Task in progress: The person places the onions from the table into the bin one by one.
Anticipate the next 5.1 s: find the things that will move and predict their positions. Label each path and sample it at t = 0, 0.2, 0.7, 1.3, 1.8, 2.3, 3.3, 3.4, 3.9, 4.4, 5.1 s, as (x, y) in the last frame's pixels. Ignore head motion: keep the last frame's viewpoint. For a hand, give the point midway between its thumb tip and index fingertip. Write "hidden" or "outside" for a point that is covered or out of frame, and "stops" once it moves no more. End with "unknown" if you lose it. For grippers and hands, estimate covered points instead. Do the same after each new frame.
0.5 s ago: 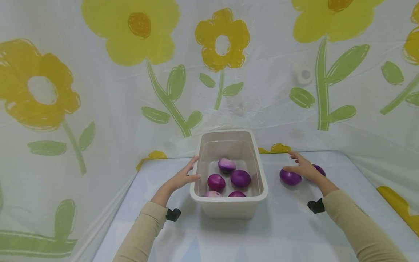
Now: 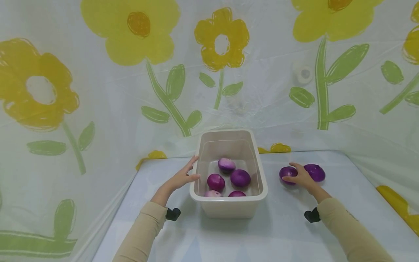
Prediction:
purple onion: (289, 175) (288, 175) (288, 174) (286, 158) (283, 141) (271, 129) (229, 186) stops
right hand: (286, 172) (286, 174) (287, 174) (284, 158) (281, 141) (269, 129) (235, 137) (237, 136) (259, 130) (292, 135) (313, 160)

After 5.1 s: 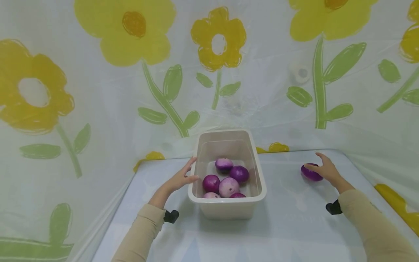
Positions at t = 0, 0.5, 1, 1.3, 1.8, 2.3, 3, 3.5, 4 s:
purple onion: (312, 172) (310, 169) (309, 168) (306, 163) (304, 156) (297, 149) (275, 137) (251, 139) (236, 174)
right hand: (312, 159) (311, 170) (310, 168) (306, 162) (304, 155) (295, 148) (273, 135) (248, 136) (237, 139)

